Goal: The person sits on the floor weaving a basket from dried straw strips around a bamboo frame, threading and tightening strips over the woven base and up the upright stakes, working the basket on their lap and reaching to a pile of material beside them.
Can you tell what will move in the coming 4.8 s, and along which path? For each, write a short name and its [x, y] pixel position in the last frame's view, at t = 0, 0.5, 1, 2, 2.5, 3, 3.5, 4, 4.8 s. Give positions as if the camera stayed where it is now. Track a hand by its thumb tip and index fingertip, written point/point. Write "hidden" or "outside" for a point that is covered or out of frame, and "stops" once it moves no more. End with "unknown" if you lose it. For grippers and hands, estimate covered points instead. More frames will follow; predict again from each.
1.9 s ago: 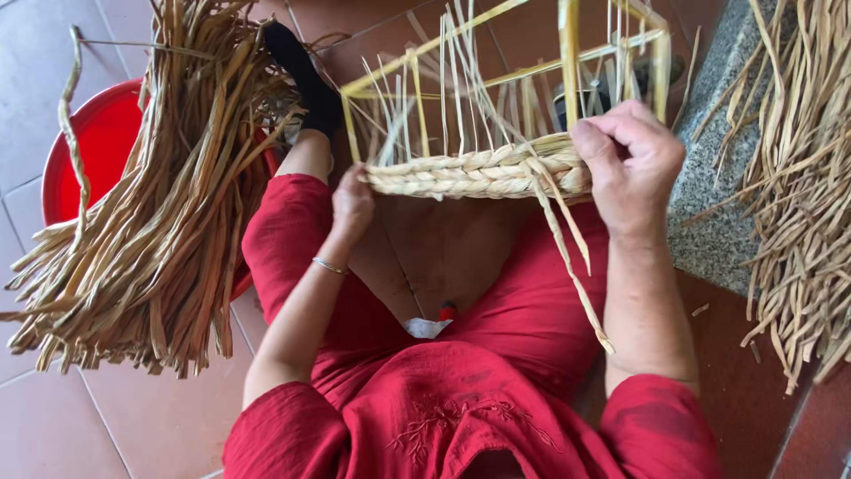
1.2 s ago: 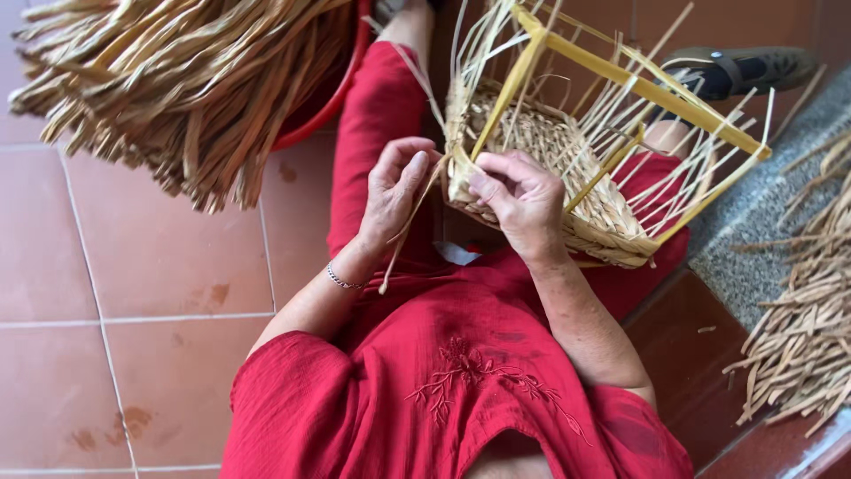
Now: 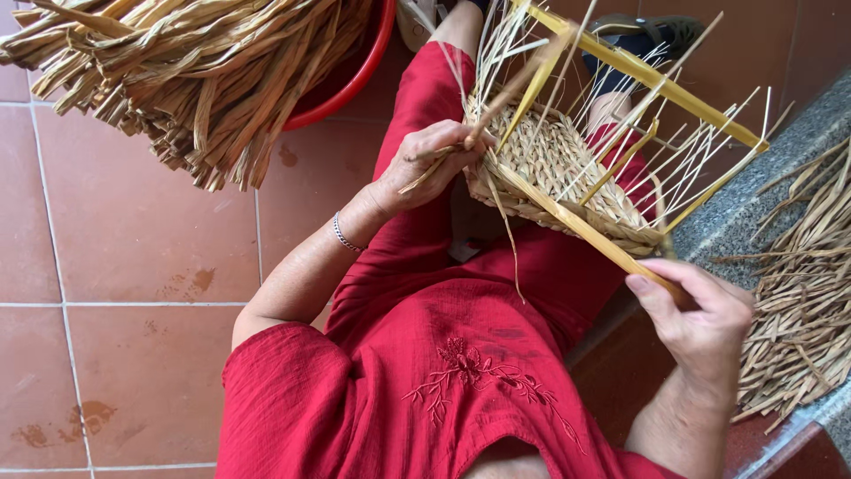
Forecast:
woven straw basket with bamboo frame: [598, 146] [598, 148] [598, 147] [587, 144] [582, 133] [582, 133] [582, 133] [582, 133] [597, 132]
long dried straw strip: hidden hidden hidden hidden hidden hidden [466, 37] [727, 37] [516, 203]
left hand: [476, 153]/[480, 143] [476, 151]/[486, 133] [488, 147]/[503, 134] [495, 174]/[483, 173] [315, 50]/[311, 39] [101, 13]/outside [484, 226]/[496, 198] [433, 116]/[434, 103] [488, 147]/[497, 137]
right hand: [637, 275]/[651, 263] [570, 223]/[565, 207] [506, 150]/[516, 109] [524, 217]/[512, 224] [768, 254]/[758, 249] [742, 265]/[724, 269] [489, 197]/[488, 162] [819, 332]/outside [527, 157]/[536, 154]

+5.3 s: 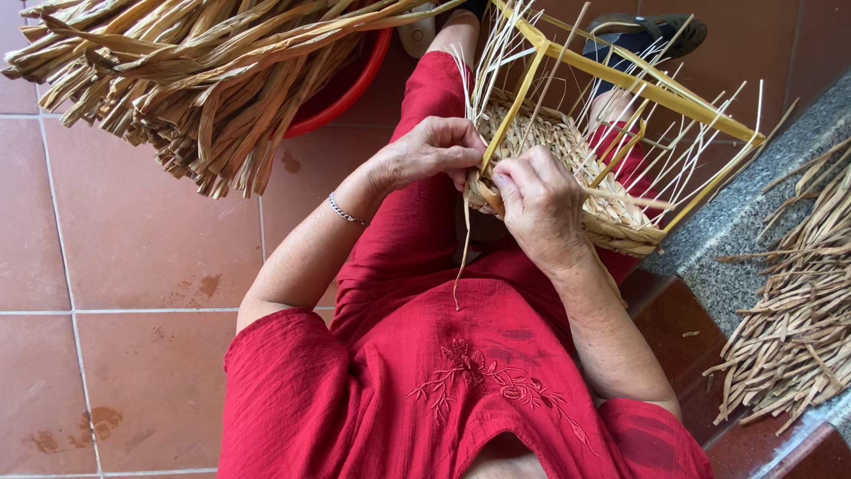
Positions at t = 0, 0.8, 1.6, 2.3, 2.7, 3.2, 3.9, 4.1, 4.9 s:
woven straw basket with bamboo frame: [594, 140] [592, 146] [593, 136] [580, 140] [576, 146] [571, 154] [565, 157] [566, 154] [566, 149]
long dried straw strip: [495, 202] [579, 269] [520, 184] [541, 192] [534, 190] [524, 215] [573, 244] [583, 246] [594, 248]
left hand: [475, 156]/[480, 158] [471, 175]/[484, 156] [484, 183]/[478, 178] [486, 175]/[497, 157] [498, 217]/[490, 194] [482, 203]/[485, 194] [493, 175]/[518, 140] [492, 187]/[503, 178] [482, 206]/[512, 182]
right hand: [496, 178]/[501, 175] [452, 226]/[491, 186] [534, 187]/[538, 178] [556, 201]/[566, 192] [551, 191]/[568, 199] [518, 193]/[544, 197] [507, 263]/[533, 260] [493, 250]/[518, 240] [515, 241]/[530, 231]

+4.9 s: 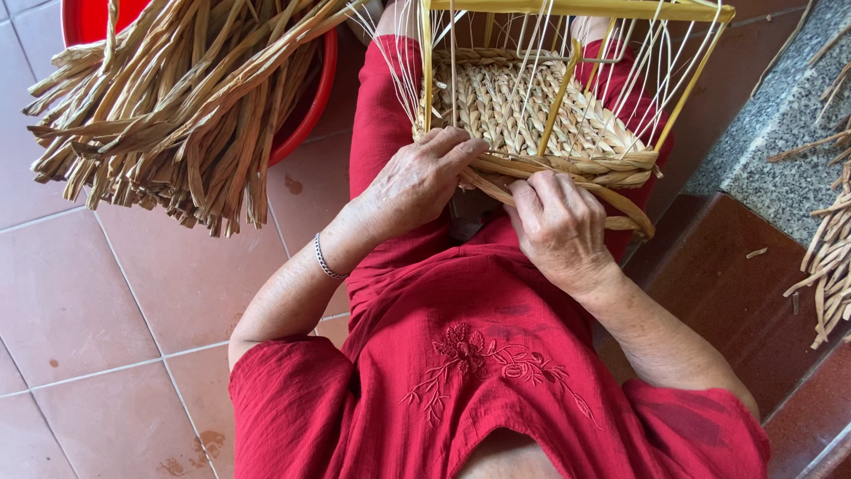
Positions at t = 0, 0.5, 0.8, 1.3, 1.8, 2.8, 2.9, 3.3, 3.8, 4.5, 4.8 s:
long dried straw strip: [592, 190] [552, 156] [571, 143] [534, 133] [594, 160] [605, 197] [603, 196] [532, 188] [574, 193] [620, 65] [491, 23]
left hand: [462, 179]/[484, 146] [476, 161]/[473, 150] [470, 145]/[466, 131] [468, 140]/[453, 111] [490, 182]/[495, 151] [457, 186]/[465, 177] [456, 193]/[466, 184] [480, 140]/[475, 129] [479, 146]/[491, 128] [492, 158]/[490, 143] [477, 151]/[475, 138]
right hand: [509, 204]/[519, 191] [537, 171]/[554, 142] [508, 160]/[511, 136] [517, 172]/[513, 180] [513, 180]/[518, 106] [484, 166]/[503, 158] [485, 169]/[504, 164] [519, 186]/[530, 184] [506, 201]/[521, 184] [639, 166]/[664, 166] [519, 133]/[529, 90]

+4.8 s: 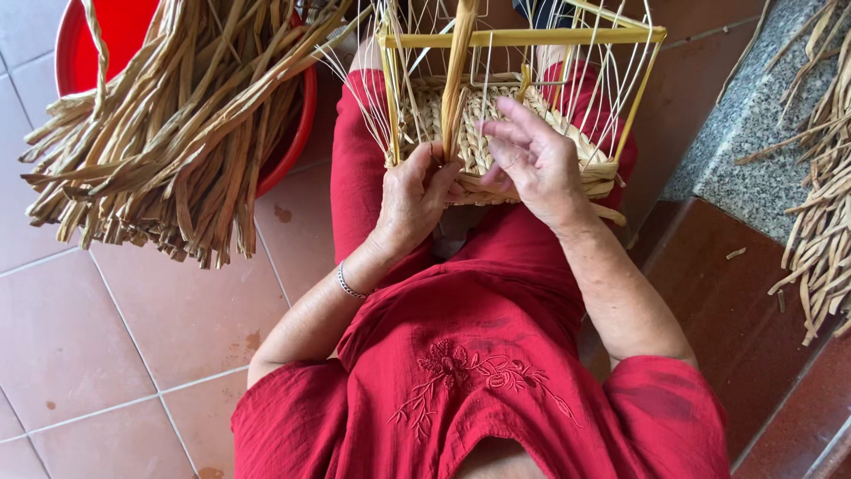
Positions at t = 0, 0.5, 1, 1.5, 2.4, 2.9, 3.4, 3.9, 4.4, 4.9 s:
woven straw basket with bamboo frame: [508, 109] [511, 109] [509, 119] [507, 116] [490, 125] [499, 124] [495, 124] [490, 121] [494, 114] [496, 124]
long dried straw strip: [460, 47] [537, 66] [544, 76] [605, 73] [501, 187] [499, 200] [543, 201] [640, 152] [523, 46] [490, 74]
left hand: [457, 166]/[454, 154] [472, 193]/[481, 170] [465, 213]/[469, 201] [472, 174]/[475, 159] [454, 195]/[457, 180] [469, 171]/[464, 162] [464, 166]/[473, 144] [482, 193]/[488, 178] [480, 161]/[478, 153] [395, 172]/[399, 155]
right hand: [496, 146]/[502, 106] [476, 185]/[458, 176] [498, 162]/[503, 170] [521, 133]/[543, 145] [482, 196]/[506, 180] [495, 215]/[516, 215] [535, 233]/[549, 224] [570, 167]/[579, 173] [507, 135]/[501, 105] [524, 143]/[521, 132]

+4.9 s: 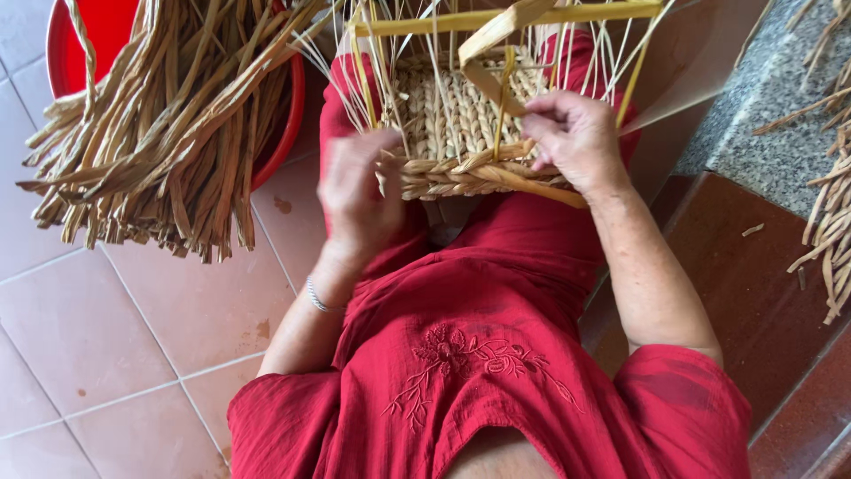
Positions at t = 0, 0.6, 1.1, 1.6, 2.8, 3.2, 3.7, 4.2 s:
woven straw basket with bamboo frame: [495, 100] [487, 73] [474, 60] [480, 61] [485, 75] [483, 63] [478, 56] [478, 52]
long dried straw strip: [485, 47] [516, 101] [526, 99] [612, 114] [720, 179] [703, 164] [680, 192] [680, 192]
left hand: [390, 156]/[393, 138] [368, 84]/[368, 104] [345, 72]/[343, 89] [350, 72]/[352, 82] [410, 184]/[398, 121] [414, 178]/[421, 126] [448, 162]/[459, 124] [504, 93]/[501, 87]
right hand: [525, 118]/[521, 107] [558, 125]/[551, 131] [591, 131]/[579, 164] [670, 135]/[645, 143] [813, 199]/[824, 197] [754, 175]/[712, 185] [539, 190]/[559, 163] [542, 176]/[556, 160]

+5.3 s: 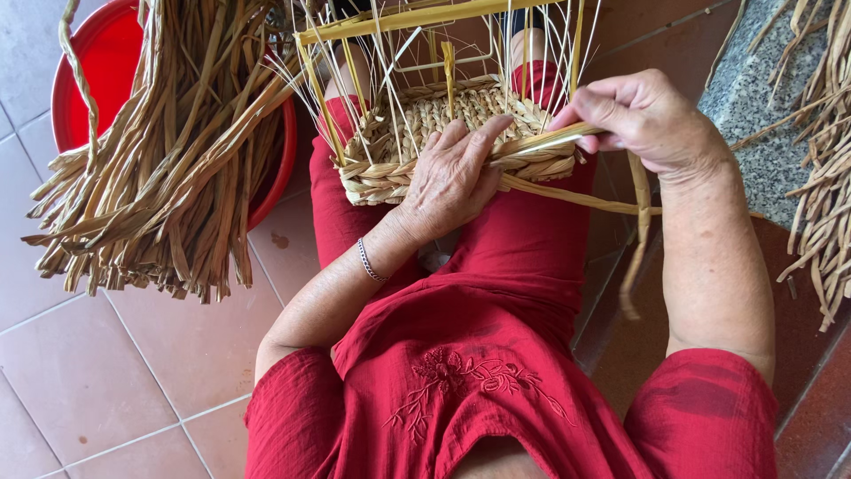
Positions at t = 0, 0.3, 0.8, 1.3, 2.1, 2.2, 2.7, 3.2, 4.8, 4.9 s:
woven straw basket with bamboo frame: [452, 100] [450, 102] [452, 103] [450, 102] [449, 100] [449, 103] [467, 77] [477, 67] [457, 88] [454, 91]
long dried straw strip: hidden hidden hidden hidden hidden hidden hidden hidden [723, 70] [783, 119]
left hand: [491, 170]/[503, 116] [484, 159]/[483, 123] [477, 136]/[465, 125] [470, 193]/[477, 173] [472, 186]/[478, 170] [472, 178]/[471, 165] [426, 109]/[404, 73] [192, 173]/[184, 170] [415, 180]/[420, 167] [434, 170]/[436, 149]
right hand: [574, 104]/[557, 121] [548, 123]/[562, 114] [507, 158]/[530, 157] [476, 148]/[481, 135] [493, 154]/[514, 155] [498, 152]/[514, 158] [526, 143]/[538, 136] [567, 136]/[569, 134] [785, 95]/[788, 92] [784, 98]/[787, 99]

